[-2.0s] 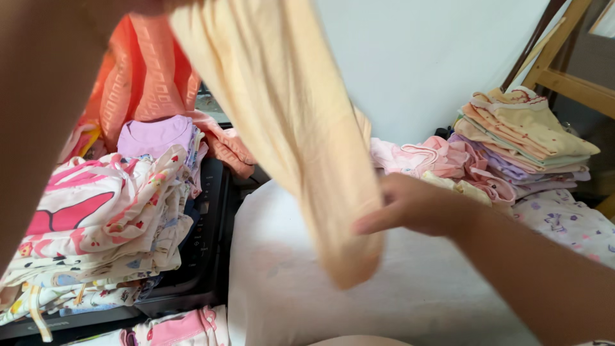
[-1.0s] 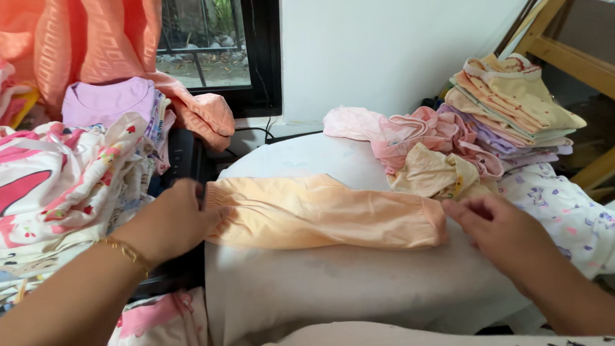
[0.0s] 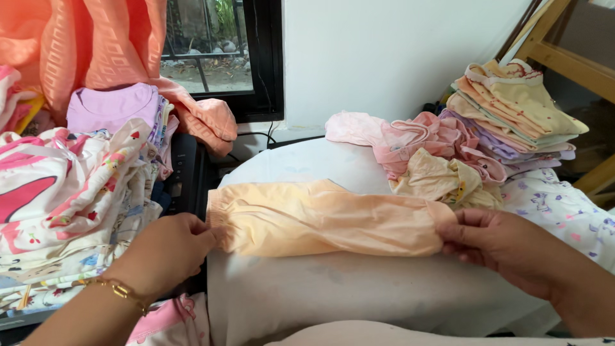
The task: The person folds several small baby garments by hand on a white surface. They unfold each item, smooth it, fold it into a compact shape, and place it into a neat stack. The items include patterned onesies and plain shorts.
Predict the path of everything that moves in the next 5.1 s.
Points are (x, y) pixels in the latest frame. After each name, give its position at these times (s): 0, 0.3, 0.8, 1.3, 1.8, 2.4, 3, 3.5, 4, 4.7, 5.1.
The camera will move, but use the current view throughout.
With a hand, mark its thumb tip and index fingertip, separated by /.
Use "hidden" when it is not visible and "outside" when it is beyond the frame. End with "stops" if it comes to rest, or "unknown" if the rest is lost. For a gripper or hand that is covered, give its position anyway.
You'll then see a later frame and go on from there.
peach baby pants: (325, 221) (323, 214) (323, 218) (326, 224) (322, 226) (326, 227) (329, 211) (323, 218) (336, 216) (342, 183) (348, 218)
left hand: (224, 231)/(205, 240) (208, 172)/(213, 189) (203, 203)/(198, 203) (220, 231)/(199, 246) (227, 226)/(221, 231) (228, 226)/(223, 233) (212, 170)/(220, 175) (220, 197)/(205, 203) (342, 190)/(341, 182) (311, 151)/(309, 152) (324, 184)/(318, 178)
right hand: (443, 223)/(437, 236) (453, 188)/(447, 198) (448, 216)/(439, 227) (453, 245)/(447, 242) (439, 242)/(448, 233) (449, 255)/(442, 232) (461, 204)/(447, 205) (436, 215)/(450, 234) (431, 199)/(428, 193) (468, 200)/(429, 179) (453, 207)/(434, 204)

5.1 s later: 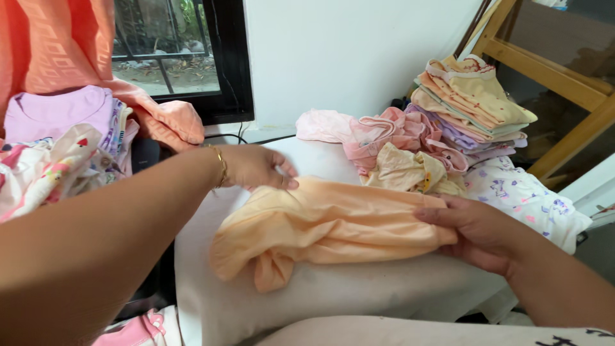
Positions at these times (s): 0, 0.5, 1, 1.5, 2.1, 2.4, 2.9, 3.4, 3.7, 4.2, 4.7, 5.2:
peach baby pants: (322, 221) (320, 217) (319, 216) (313, 218) (314, 217) (319, 216) (307, 211) (313, 212) (318, 206) (307, 213) (308, 212) (307, 219)
left hand: (296, 190)/(292, 184) (248, 176)/(245, 195) (237, 188)/(229, 185) (221, 238)/(224, 216) (215, 183)/(191, 190) (236, 183)/(212, 195) (212, 183)/(189, 201) (309, 195)/(312, 180) (305, 180)/(297, 172) (301, 181)/(291, 179) (301, 174)/(296, 168) (292, 224)/(281, 190)
right hand: (419, 204)/(404, 203) (442, 205)/(420, 201) (423, 213)/(424, 209) (394, 253)/(399, 236) (422, 220)/(438, 216) (410, 218)/(434, 232) (418, 197)/(430, 199) (318, 200)/(316, 191) (311, 261)/(311, 223) (335, 252)/(323, 230) (337, 242)/(328, 231) (322, 236)/(331, 202)

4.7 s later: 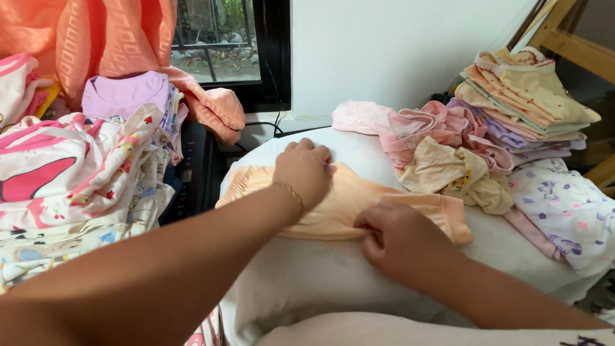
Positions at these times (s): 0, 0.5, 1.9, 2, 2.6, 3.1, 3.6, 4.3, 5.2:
peach baby pants: (341, 204) (340, 212) (369, 212) (402, 216) (388, 211) (348, 209) (339, 207) (349, 203) (372, 236)
left hand: (337, 165)/(331, 158) (324, 215)/(314, 180) (332, 150)/(313, 139) (377, 174)/(368, 161) (366, 182)/(357, 187) (328, 197)/(315, 175) (327, 185)/(305, 197) (330, 178)/(318, 158) (388, 179)/(371, 146)
right hand: (371, 238)/(361, 225) (354, 229)/(365, 196) (450, 196)/(437, 196) (452, 192)/(438, 194) (454, 184)/(440, 183) (377, 173)/(366, 164) (363, 200)/(359, 185) (366, 178)/(378, 168) (523, 154)/(506, 143)

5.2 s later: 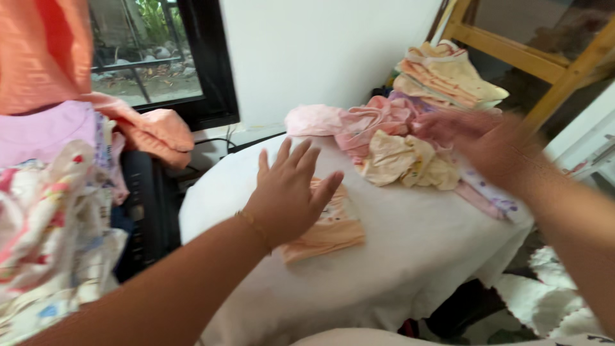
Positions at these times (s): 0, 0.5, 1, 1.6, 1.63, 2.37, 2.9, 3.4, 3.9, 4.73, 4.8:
cream baby shirt with animal face: hidden hidden hidden (444, 109) (443, 108) (404, 89) (298, 96) (290, 211) (296, 230) (268, 207) (266, 207)
stack of folded yellow, peach and green garments: (447, 79) (451, 81) (445, 74) (444, 74) (443, 74) (469, 33) (424, 85) (432, 102) stops
left hand: (335, 181)/(314, 153) (419, 122)/(414, 102) (444, 109)/(441, 96) (431, 104)/(436, 109) (430, 101)/(436, 106) (386, 58)/(388, 63) (259, 67)/(277, 57) (252, 174)/(271, 173) (267, 237)/(246, 187) (287, 237)/(282, 205) (286, 238)/(281, 207)
right hand: (444, 136)/(429, 128) (485, 125)/(475, 84) (471, 99)/(457, 84) (464, 104)/(447, 70) (462, 99)/(446, 68) (481, 36)/(473, 24) (444, 115)/(415, 90) (308, 178)/(284, 188) (322, 209)/(305, 199) (289, 240)/(279, 200) (289, 240)/(280, 201)

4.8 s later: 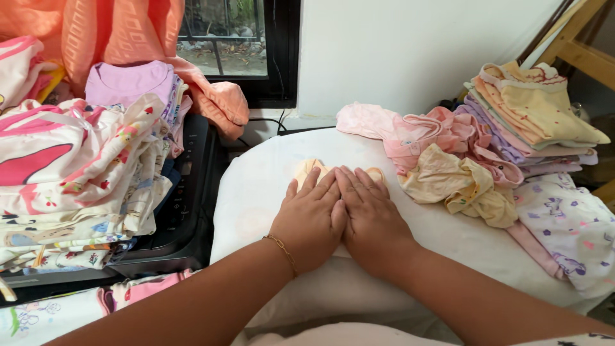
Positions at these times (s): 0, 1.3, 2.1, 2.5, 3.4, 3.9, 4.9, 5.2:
cream baby shirt with animal face: (327, 175) (346, 215) (306, 222) (146, 265) outside outside outside outside
left hand: (338, 209)/(340, 179) (333, 195)/(332, 191) (289, 185)/(299, 195) (176, 238)/(223, 179) outside outside outside outside
right hand: (340, 211)/(341, 172) (383, 199)/(356, 201) (349, 211)/(326, 209) (295, 190)/(255, 182) outside (28, 203)/(62, 162) outside outside

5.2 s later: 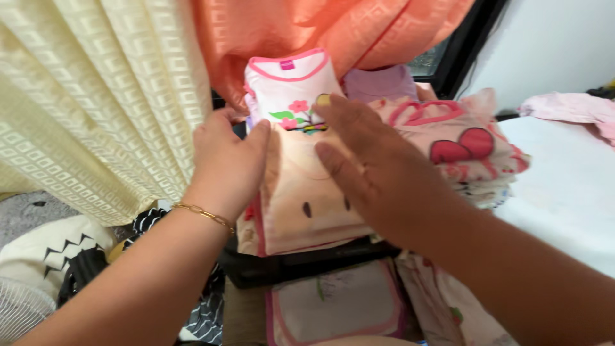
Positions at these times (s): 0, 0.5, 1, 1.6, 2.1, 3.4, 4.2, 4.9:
pink printed baby garment: (588, 111) (588, 111) (588, 111) (588, 111) (588, 111) (527, 162) (532, 149) (504, 154)
left hand: (267, 122)/(236, 112) (406, 108)/(376, 93) outside/(578, 139) outside/(590, 148) (596, 128)/(572, 132) (528, 131)/(532, 129) (549, 136)/(522, 117) (484, 136)/(468, 135)
right hand: (329, 156)/(325, 110) (551, 115)/(525, 83) outside outside outside (582, 113)/(569, 107) outside/(612, 162) (603, 105)/(614, 89)

